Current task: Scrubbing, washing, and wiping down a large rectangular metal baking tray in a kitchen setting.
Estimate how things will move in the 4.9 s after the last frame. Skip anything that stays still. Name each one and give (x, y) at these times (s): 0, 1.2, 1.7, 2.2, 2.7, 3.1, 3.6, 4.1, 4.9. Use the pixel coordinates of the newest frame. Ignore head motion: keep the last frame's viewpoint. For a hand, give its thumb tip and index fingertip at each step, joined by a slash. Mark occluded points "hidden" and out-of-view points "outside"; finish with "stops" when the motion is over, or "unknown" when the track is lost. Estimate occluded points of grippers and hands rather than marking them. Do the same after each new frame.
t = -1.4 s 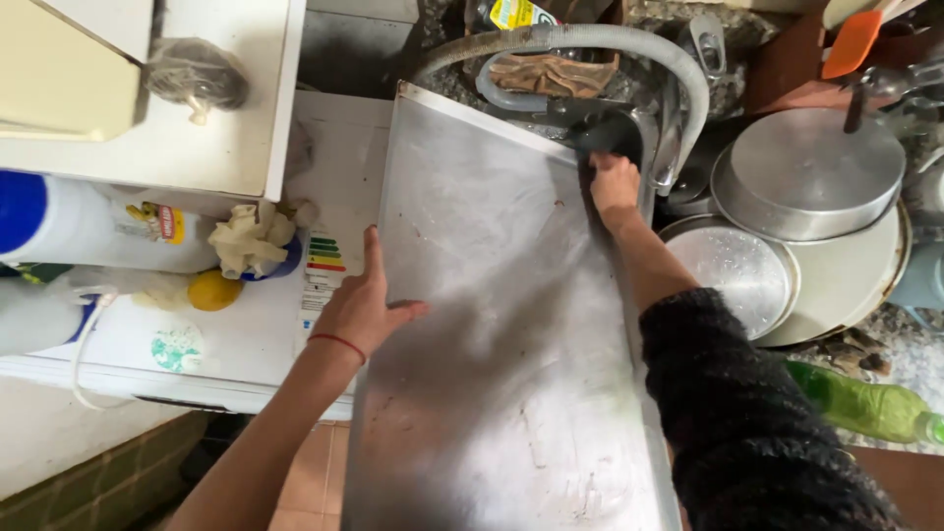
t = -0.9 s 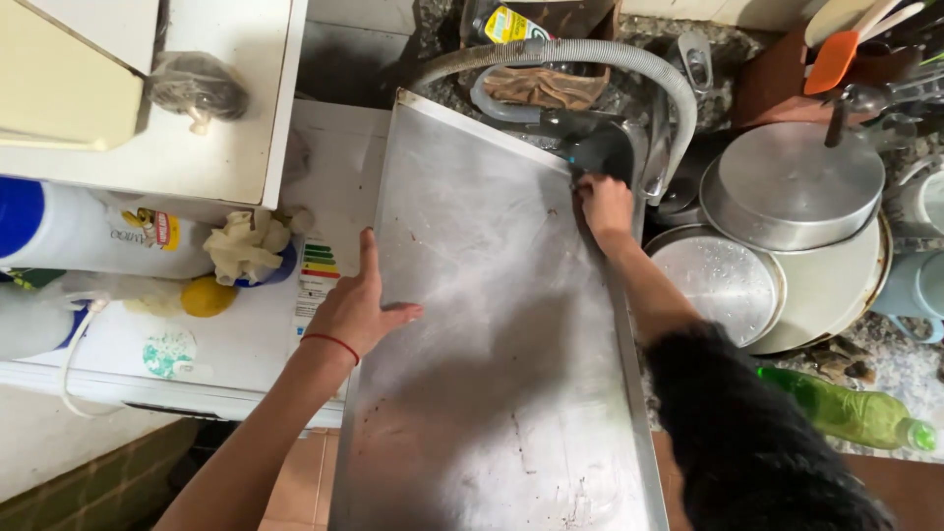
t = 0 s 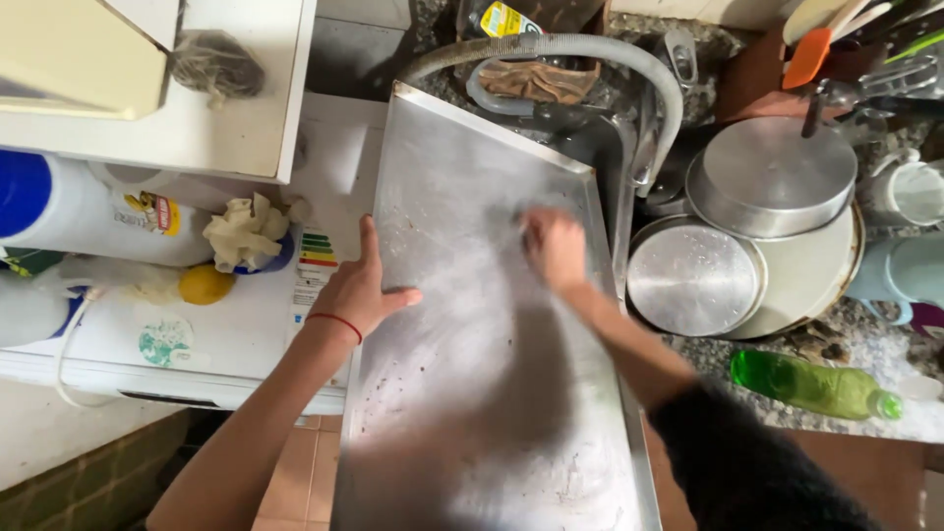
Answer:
large rectangular metal baking tray: (487, 322) (491, 330) (496, 331) (492, 329) (489, 330) (489, 329) (485, 330) (479, 330) (466, 341)
steel wool scrubber: (527, 229) (580, 218) (595, 281) (578, 309) (516, 292) (480, 259) (412, 231) (397, 219) (390, 217)
left hand: (416, 298)/(358, 217) (417, 293)/(363, 210) (423, 294)/(365, 208) (422, 290)/(364, 204) (421, 285)/(363, 199) (422, 284)/(363, 198) (418, 283)/(359, 199) (416, 285)/(358, 204) (420, 284)/(353, 216)
right hand: (533, 228)/(527, 222) (585, 216)/(585, 212) (600, 273)/(599, 266) (571, 307)/(562, 297) (519, 286)/(516, 279) (482, 256)/(482, 249) (422, 229)/(424, 221) (412, 206)/(406, 200) (382, 211)/(378, 202)

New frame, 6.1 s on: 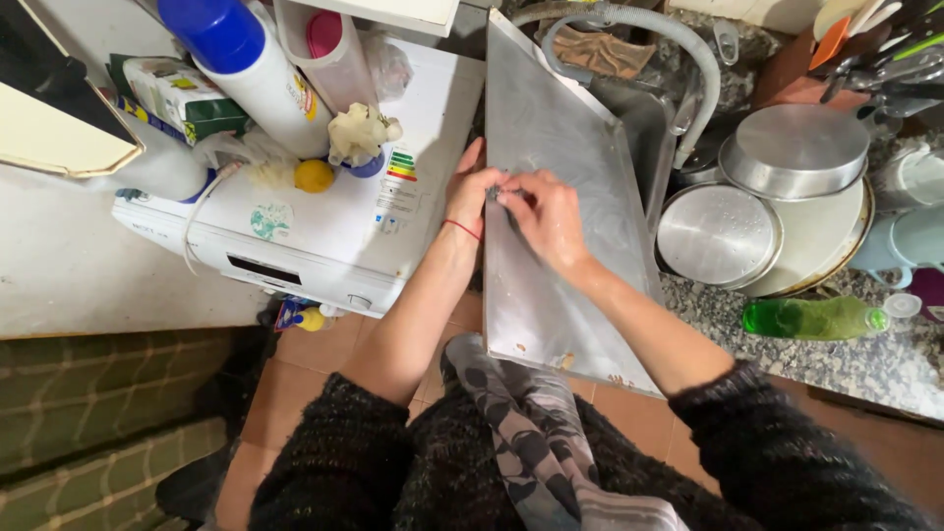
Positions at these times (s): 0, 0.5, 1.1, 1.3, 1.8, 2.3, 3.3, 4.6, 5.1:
large rectangular metal baking tray: (563, 214) (574, 213) (578, 216) (577, 214) (578, 218) (579, 212) (576, 217) (583, 219) (583, 213)
steel wool scrubber: (499, 195) (569, 332) (607, 281) (552, 328) (663, 321) (677, 354) (652, 356) (686, 299) (700, 358)
right hand: (503, 195)/(507, 186) (580, 361)/(563, 354) (606, 291)/(598, 282) (556, 348)/(542, 335) (661, 329)/(647, 322) (682, 371)/(666, 367) (659, 373)/(648, 362) (694, 314)/(686, 286) (713, 373)/(702, 347)

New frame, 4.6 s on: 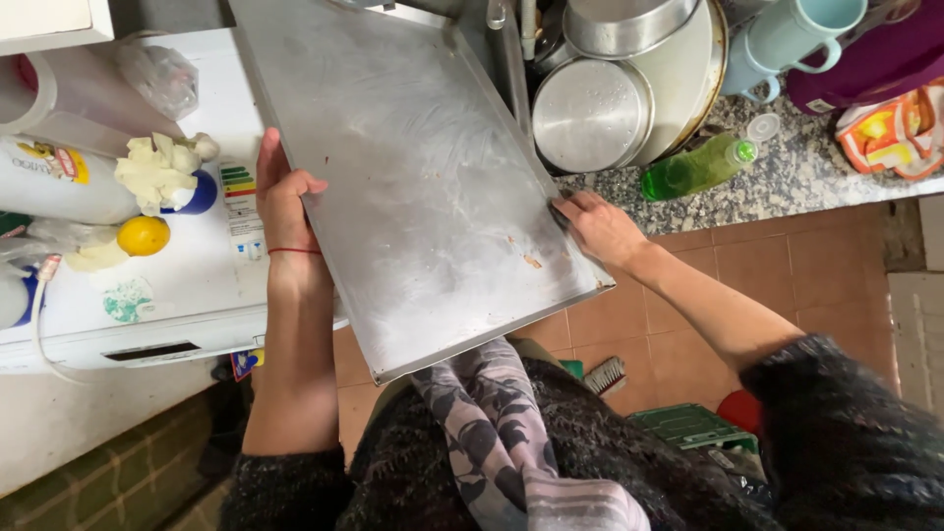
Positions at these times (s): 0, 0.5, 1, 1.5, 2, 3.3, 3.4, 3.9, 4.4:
steel wool scrubber: (561, 214) (589, 269) (593, 264) (587, 255) (549, 284) (471, 219) (460, 234) (485, 170) (372, 178)
right hand: (573, 227)/(557, 201) (605, 280)/(588, 258) (592, 273)/(587, 259) (590, 262)/(585, 247) (546, 290)/(540, 273) (477, 222)/(470, 223) (474, 232)/(467, 235) (478, 175)/(469, 171) (391, 193)/(362, 177)

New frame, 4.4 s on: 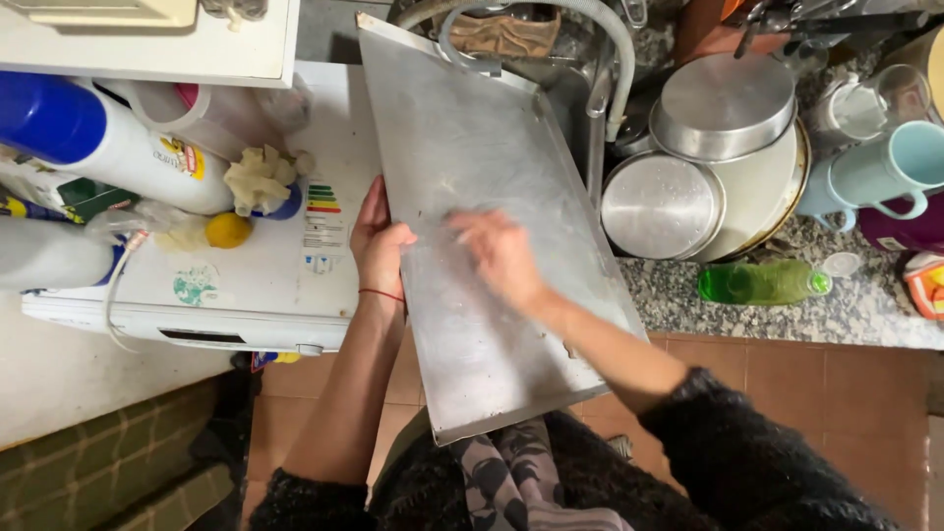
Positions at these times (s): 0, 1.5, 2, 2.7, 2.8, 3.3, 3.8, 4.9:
large rectangular metal baking tray: (487, 233) (490, 237) (482, 240) (483, 241) (484, 240) (504, 271) (549, 442) outside
steel wool scrubber: (462, 229) (570, 223) (526, 156) (517, 124) (495, 139) (586, 185) hidden hidden
left hand: (406, 233)/(385, 175) (415, 229)/(399, 182) (400, 239)/(371, 181) (391, 227)/(364, 177) (392, 229)/(365, 179) (399, 270)/(367, 200) (418, 470)/(367, 385) outside
right hand: (476, 246)/(454, 227) (572, 223)/(565, 212) (525, 163)/(511, 147) (521, 121)/(511, 106) (503, 140)/(491, 123) (577, 187)/(574, 170) (653, 191)/(659, 157) (560, 330)/(570, 323)

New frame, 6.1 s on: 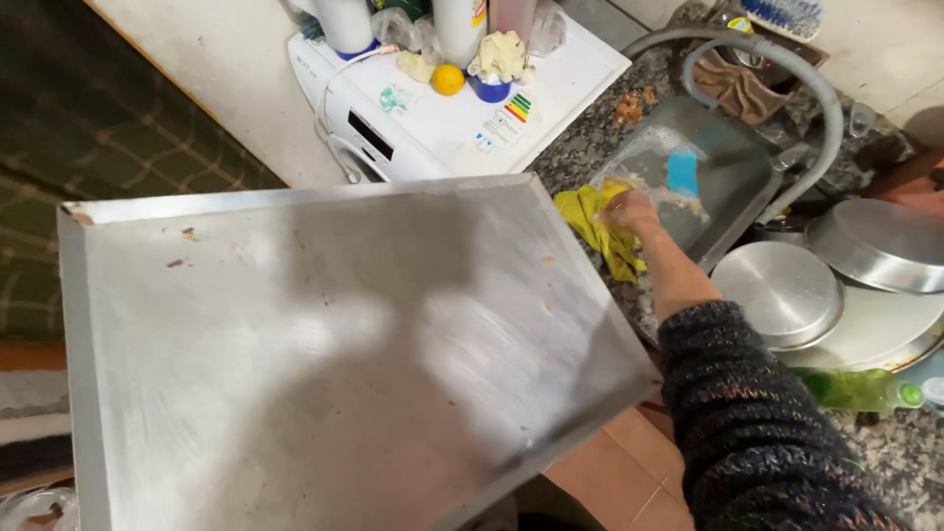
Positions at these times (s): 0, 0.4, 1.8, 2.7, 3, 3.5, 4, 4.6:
large rectangular metal baking tray: hidden hidden (554, 102) (567, 87) (584, 118) (587, 137) (588, 141) (603, 148)
yellow cleaning cloth: (597, 224) (683, 194) (766, 177) (794, 134) (802, 144) (689, 190) (682, 190) (680, 188)
right hand: (596, 216)/(613, 205) (706, 178)/(709, 176) (813, 165)/(814, 160) (839, 103)/(826, 103) (836, 122)/(826, 114) (708, 163)/(712, 175) (703, 160)/(709, 165) (704, 157)/(702, 166)

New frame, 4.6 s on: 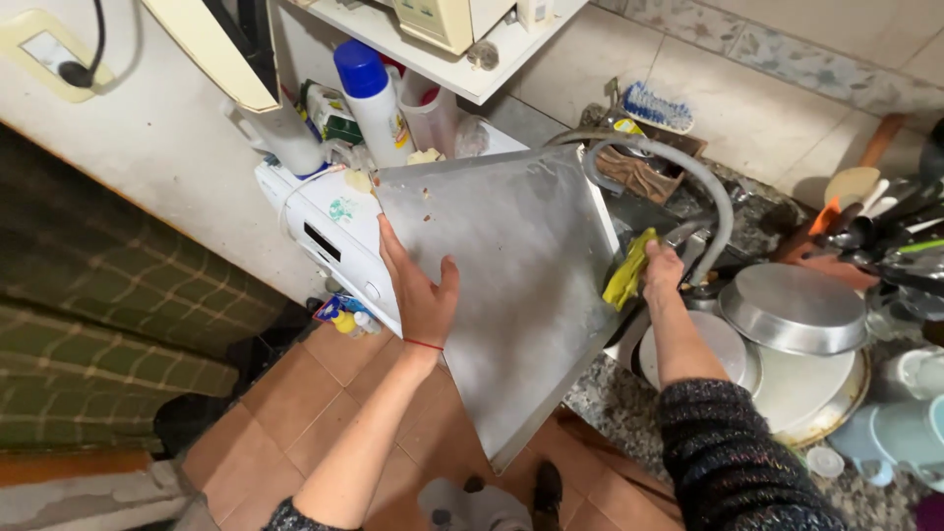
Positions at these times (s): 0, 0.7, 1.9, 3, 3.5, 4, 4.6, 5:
large rectangular metal baking tray: (504, 277) (500, 277) (498, 258) (506, 253) (492, 241) (494, 244) (502, 267) (513, 271)
yellow cleaning cloth: (628, 270) (479, 254) (529, 199) (538, 207) (560, 203) (575, 226) (605, 302) (595, 276)
left hand: (447, 259)/(378, 217) (411, 250)/(368, 220) (448, 256)/(365, 222) (463, 267)/(366, 226) (450, 269)/(354, 230) (447, 269)/(353, 230) (461, 277)/(375, 237) (473, 279)/(386, 238)
right hand: (646, 240)/(645, 248) (462, 299)/(443, 282) (510, 177)/(505, 158) (512, 180)/(515, 158) (546, 151)/(565, 143) (559, 184)/(577, 176) (637, 267)/(627, 266) (573, 250)/(579, 244)

